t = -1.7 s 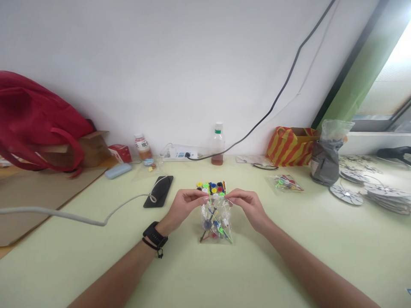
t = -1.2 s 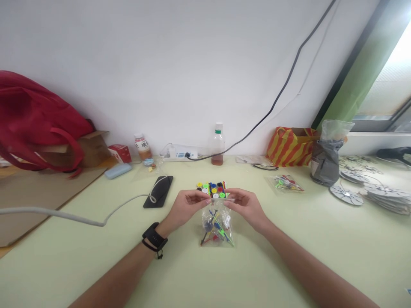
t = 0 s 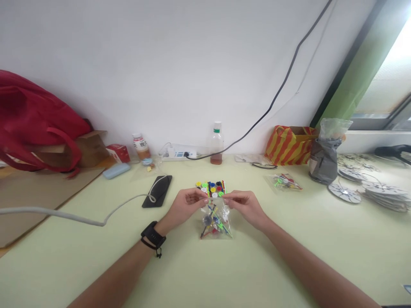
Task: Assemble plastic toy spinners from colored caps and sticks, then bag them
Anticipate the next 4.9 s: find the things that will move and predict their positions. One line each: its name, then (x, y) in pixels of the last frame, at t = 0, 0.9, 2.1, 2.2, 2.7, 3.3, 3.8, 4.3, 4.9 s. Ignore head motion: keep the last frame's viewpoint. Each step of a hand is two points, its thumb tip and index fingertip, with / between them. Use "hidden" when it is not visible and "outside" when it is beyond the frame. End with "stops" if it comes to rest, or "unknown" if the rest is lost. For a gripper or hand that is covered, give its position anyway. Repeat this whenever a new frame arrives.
clear plastic bag of colorful spinners: (216, 220) (216, 218) (217, 233) (220, 231) (284, 209) (296, 206) (293, 191) stops
left hand: (209, 201)/(209, 200) (209, 201)/(211, 199) (216, 213)/(216, 216) (215, 211)/(215, 217) (210, 200)/(213, 203) (210, 204)/(215, 199) (206, 201)/(212, 197) (205, 201)/(208, 190) (213, 206)/(219, 196)
right hand: (225, 202)/(221, 198) (226, 201)/(221, 198) (222, 213)/(232, 223) (225, 212)/(233, 222) (300, 213)/(297, 211) (291, 219)/(290, 215) (285, 201)/(285, 199) (246, 211)/(240, 199) (231, 193)/(224, 190)

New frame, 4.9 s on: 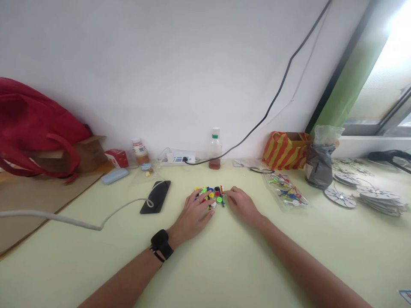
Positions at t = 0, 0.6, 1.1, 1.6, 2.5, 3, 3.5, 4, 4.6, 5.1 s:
white plastic cap: (213, 204) (214, 210) (209, 206) (211, 205) (216, 213) (214, 211) (214, 213) (216, 212) (215, 209) (215, 208)
white plastic arrow stick: hidden (225, 192) (230, 193) (231, 201) (214, 216) (213, 214) (214, 215) (218, 217) (217, 214) (216, 213)
left hand: (211, 212)/(217, 202) (212, 212)/(215, 211) (212, 209)/(213, 203) (214, 213)/(214, 203) (221, 218)/(221, 213) (218, 218)/(216, 209) (218, 217)/(217, 214) (216, 215)/(216, 212) (214, 211)/(213, 206) (215, 212)/(213, 206)
right hand: (230, 198)/(223, 195) (226, 196)/(224, 198) (234, 187)/(232, 190) (232, 201)/(230, 203) (217, 218)/(217, 219) (221, 212)/(222, 217) (220, 215)/(221, 217) (225, 210)/(220, 206) (225, 209)/(225, 225) (225, 207)/(231, 220)

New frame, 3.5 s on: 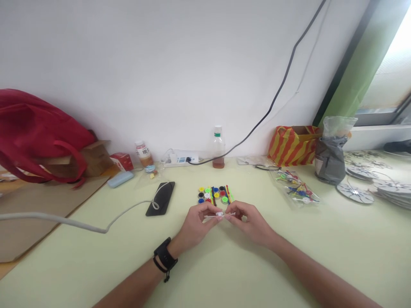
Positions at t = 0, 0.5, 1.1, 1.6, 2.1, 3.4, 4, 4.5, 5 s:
white plastic cap: (220, 214) (222, 214) (220, 211) (221, 209) (222, 213) (227, 208) (255, 193) (256, 191) (256, 188)
white plastic arrow stick: (220, 216) (224, 218) (222, 215) (222, 214) (223, 215) (228, 209) (253, 192) (255, 190) (257, 188)
green plastic cap: (225, 199) (225, 199) (225, 199) (225, 199) (225, 199) (225, 199) (225, 199) (225, 202) (224, 213)
left hand: (224, 218)/(223, 215) (222, 216)/(222, 212) (220, 212)/(218, 206) (221, 213)/(219, 207) (221, 213)/(221, 208) (221, 211)/(224, 209) (221, 217)/(225, 203) (226, 223)/(232, 206) (222, 218)/(231, 211)
right hand: (226, 216)/(227, 218) (231, 211)/(226, 206) (231, 210)/(232, 226) (231, 207)/(238, 221) (227, 219)/(222, 206) (233, 210)/(229, 212) (260, 194)/(259, 199) (252, 190)/(246, 186) (240, 202)/(233, 203)

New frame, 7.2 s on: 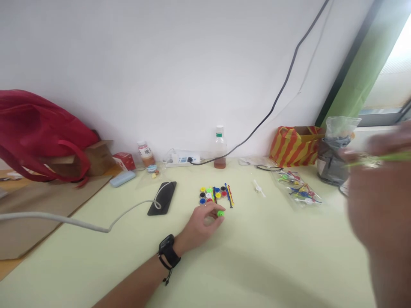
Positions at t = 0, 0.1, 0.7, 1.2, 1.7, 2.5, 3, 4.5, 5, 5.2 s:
green plastic cap: (221, 214) (220, 209) (221, 208) (220, 207) (220, 209) (210, 197) (210, 198) (206, 197) (216, 202) (221, 209)
green plastic arrow stick: hidden hidden (217, 210) (217, 209) (215, 211) (205, 199) (208, 196) (208, 198) (217, 205) (221, 213)
black plastic arrow stick: hidden hidden hidden hidden hidden (207, 229) (204, 225) (234, 204) (236, 197) (236, 197)
blue plastic arrow stick: (229, 198) (229, 198) (229, 198) (229, 198) (229, 198) (229, 198) (229, 198) (238, 199) (242, 191) (242, 191)
red plastic arrow stick: (231, 194) (231, 194) (231, 194) (231, 194) (231, 194) (231, 194) (231, 194) (234, 195) (240, 190) (240, 190)
left hand: (224, 218)/(226, 213) (223, 215)/(224, 208) (224, 212)/(225, 206) (223, 213)/(224, 206) (222, 215)/(222, 209) (215, 200)/(212, 197) (215, 201)/(212, 200) (206, 194)/(207, 195) (216, 202)/(216, 199) (220, 207)/(221, 203)

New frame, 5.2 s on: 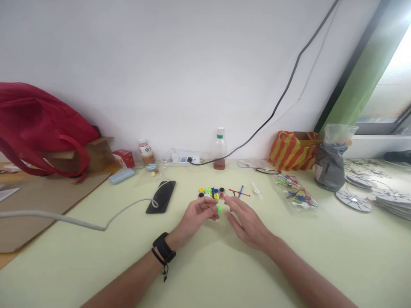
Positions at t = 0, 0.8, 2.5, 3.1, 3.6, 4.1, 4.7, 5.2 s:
green plastic cap: (220, 210) (223, 210) hidden hidden (277, 196) stops
green plastic arrow stick: (220, 213) (223, 212) hidden hidden (280, 198) stops
yellow plastic arrow stick: hidden hidden (40, 251) (123, 248) (174, 246) (232, 222) (218, 224) (220, 227)
right hand: (230, 214)/(220, 203) (226, 213)/(225, 217) (263, 194)/(263, 195) (260, 197)/(258, 198) (244, 206)/(241, 207) (237, 213)/(231, 212) (229, 225)/(224, 228) (237, 230)/(234, 233)

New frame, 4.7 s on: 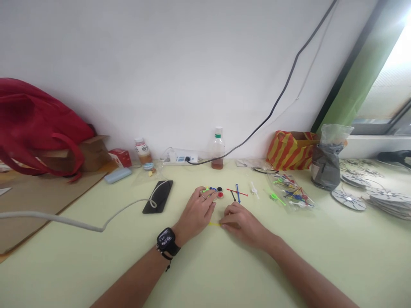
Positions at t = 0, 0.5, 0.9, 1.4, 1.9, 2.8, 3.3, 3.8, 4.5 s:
yellow plastic cap: (215, 199) (217, 202) (218, 205) (220, 209) (222, 206) (221, 210) (222, 207) (223, 206) (229, 208)
yellow plastic arrow stick: (215, 224) (217, 227) (221, 249) (222, 205) (219, 205) (217, 214) (224, 212) (225, 211) (230, 207)
left hand: (214, 203)/(221, 195) (214, 206)/(220, 202) (227, 228)/(230, 228) (226, 214)/(225, 210) (226, 213)/(225, 205) (225, 216)/(223, 211) (223, 208)/(222, 203) stops
right hand: (226, 225)/(221, 228) (234, 230)/(231, 233) (228, 244)/(230, 246) (231, 207)/(227, 206) (228, 210)/(228, 208) (231, 205)/(229, 205) (234, 205)/(238, 182) (230, 207)/(234, 215) (231, 205)/(232, 208)

